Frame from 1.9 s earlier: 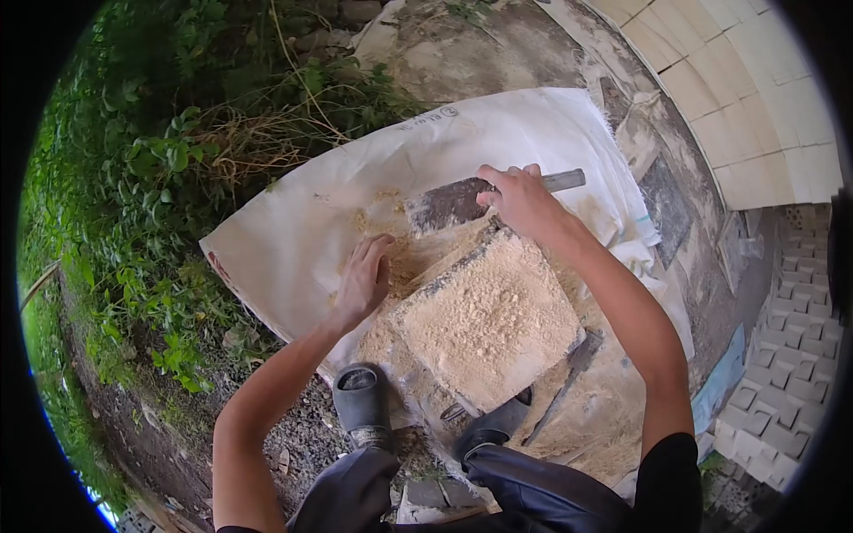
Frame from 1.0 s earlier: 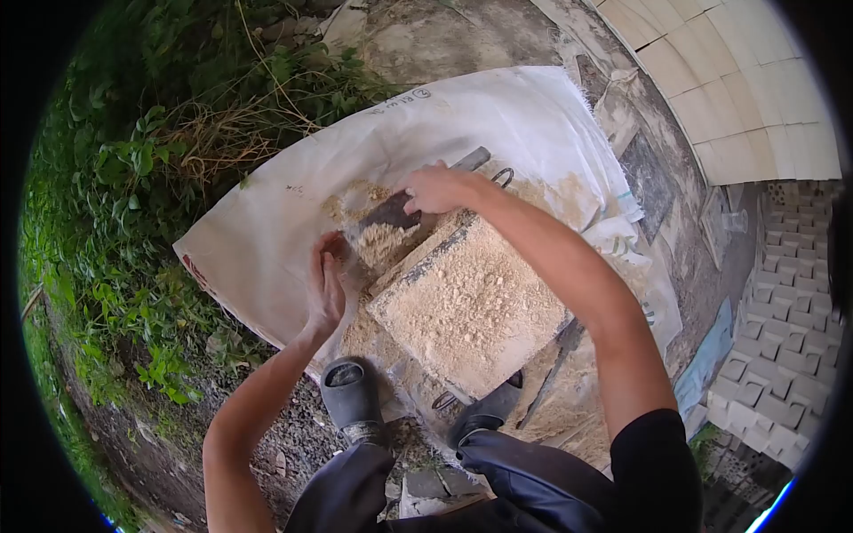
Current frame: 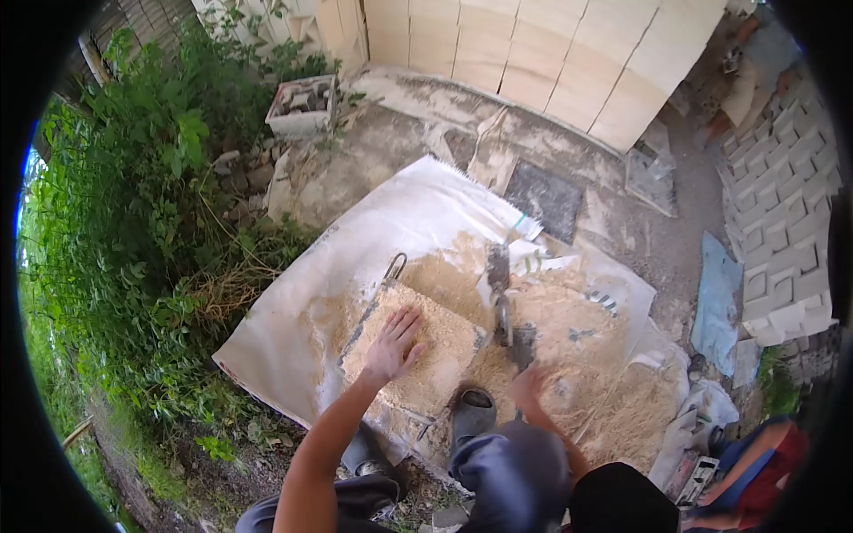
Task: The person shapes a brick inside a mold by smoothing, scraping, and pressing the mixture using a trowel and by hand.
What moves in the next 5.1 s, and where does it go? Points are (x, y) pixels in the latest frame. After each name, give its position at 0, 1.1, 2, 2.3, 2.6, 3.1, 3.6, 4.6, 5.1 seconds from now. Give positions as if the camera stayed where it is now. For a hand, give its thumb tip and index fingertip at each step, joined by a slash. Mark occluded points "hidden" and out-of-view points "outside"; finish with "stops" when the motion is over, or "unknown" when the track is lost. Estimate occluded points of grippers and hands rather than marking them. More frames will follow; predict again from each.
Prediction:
metal tamping paddle with long handle: (524, 354) (524, 354) (432, 345) (427, 351) (430, 353) (437, 355) (426, 364) (417, 374) (434, 366)
left hand: (422, 345)/(419, 317) (403, 378)/(379, 349) (415, 367)/(411, 342) (405, 364)/(390, 339) (403, 365)/(390, 341) (382, 362)/(367, 343) (368, 367)/(358, 348) stops
right hand: (516, 374)/(541, 360) (561, 385)/(572, 378) (440, 387)/(438, 410) (432, 384)/(429, 404) (441, 389)/(435, 410) (450, 389)/(452, 413) (440, 394)/(454, 416) (440, 398)/(458, 419) (446, 396)/(460, 415)

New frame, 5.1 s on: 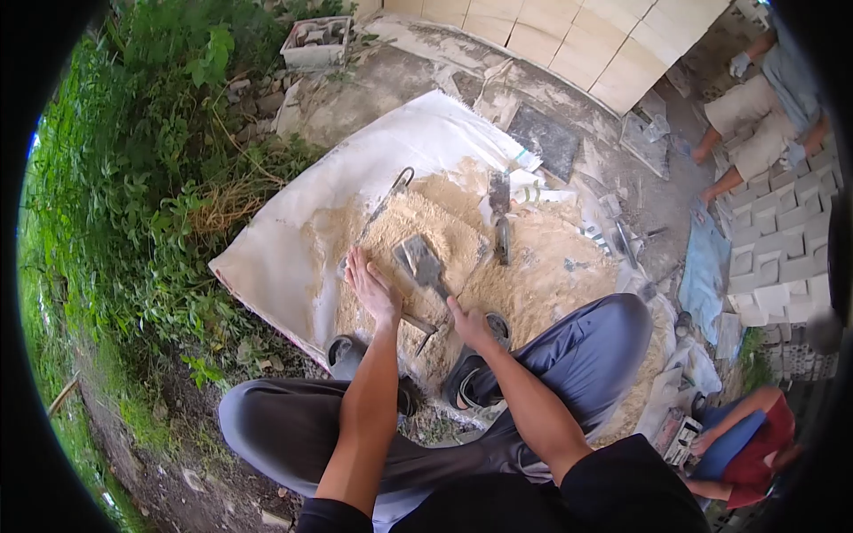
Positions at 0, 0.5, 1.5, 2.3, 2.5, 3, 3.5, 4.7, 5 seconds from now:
metal tamping paddle with long handle: (435, 280) (434, 266) (429, 269) (437, 260) (453, 262) (436, 275) (429, 292) (421, 268) (426, 289)
right hand: (450, 301)/(461, 326) (449, 292)/(457, 319) (444, 294)/(452, 321) (456, 286)/(468, 316) (466, 280)/(475, 309) (455, 290)/(467, 322) (447, 303)/(464, 326) (441, 289)/(456, 315) (450, 299)/(467, 327)

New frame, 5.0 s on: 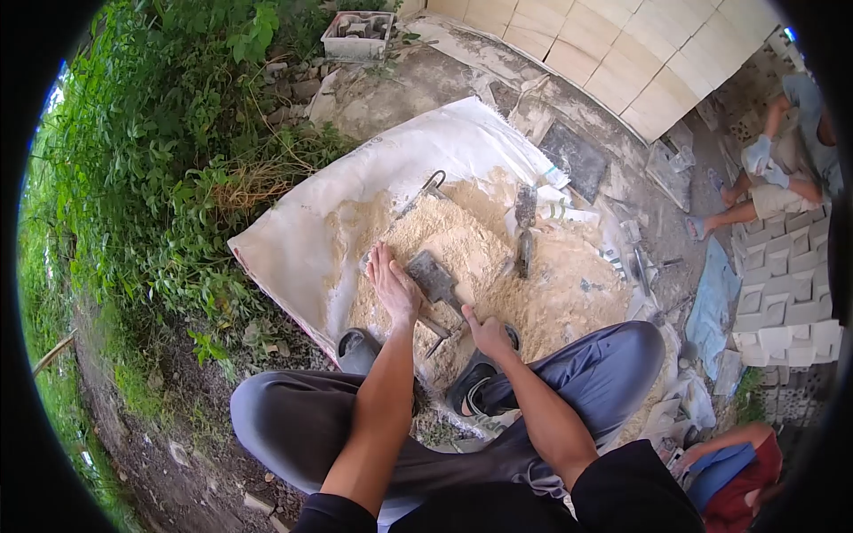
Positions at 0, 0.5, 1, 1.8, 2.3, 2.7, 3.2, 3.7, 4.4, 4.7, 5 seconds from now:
metal tamping paddle with long handle: (446, 293) (450, 292) (448, 271) (457, 258) (476, 282) (469, 288) (468, 300) (478, 282) (491, 257) (513, 234) (489, 242)
right hand: (469, 305)/(482, 335) (467, 307)/(482, 333) (466, 288)/(477, 320) (479, 283)/(492, 307) (491, 295)/(499, 323) (487, 300)/(496, 323) (480, 310)/(495, 329) (488, 294)/(501, 320) (504, 275)/(508, 306) (521, 258)/(508, 293) (504, 263)/(504, 300)

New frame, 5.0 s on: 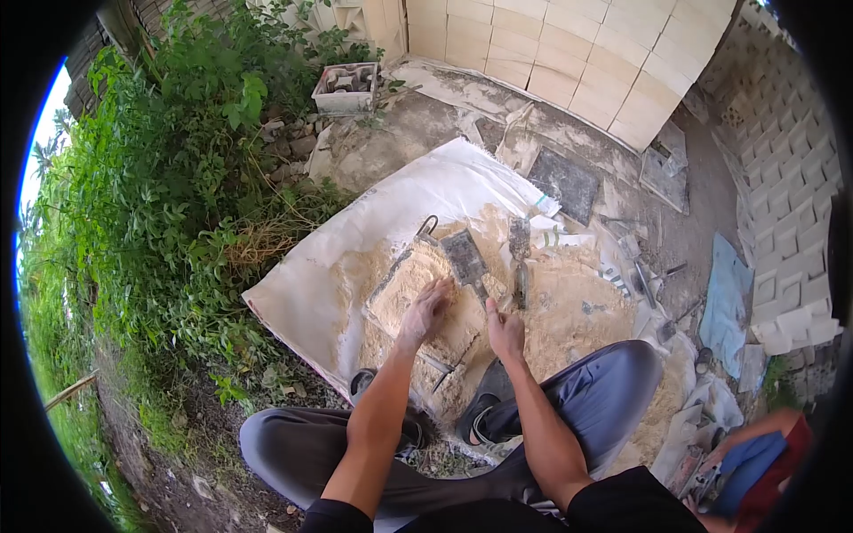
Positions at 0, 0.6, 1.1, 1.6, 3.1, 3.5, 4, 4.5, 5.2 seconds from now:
metal tamping paddle with long handle: (476, 280) (451, 302) (455, 296) (455, 299) (473, 292) (475, 287) (453, 293) (458, 289) (498, 264)
left hand: (442, 301)/(445, 285) (397, 312)/(388, 295) (392, 313)/(384, 297) (390, 314)/(381, 298) (440, 276)/(422, 251) (419, 297)/(388, 284) (427, 347)/(406, 326) (439, 339)/(418, 317) (471, 290)/(466, 264)
right hand: (491, 298)/(497, 333) (463, 322)/(473, 344) (467, 318)/(481, 342) (468, 319)/(479, 340) (488, 308)/(492, 338) (486, 307)/(491, 337) (469, 310)/(474, 337) (470, 311)/(474, 336) (505, 291)/(499, 323)

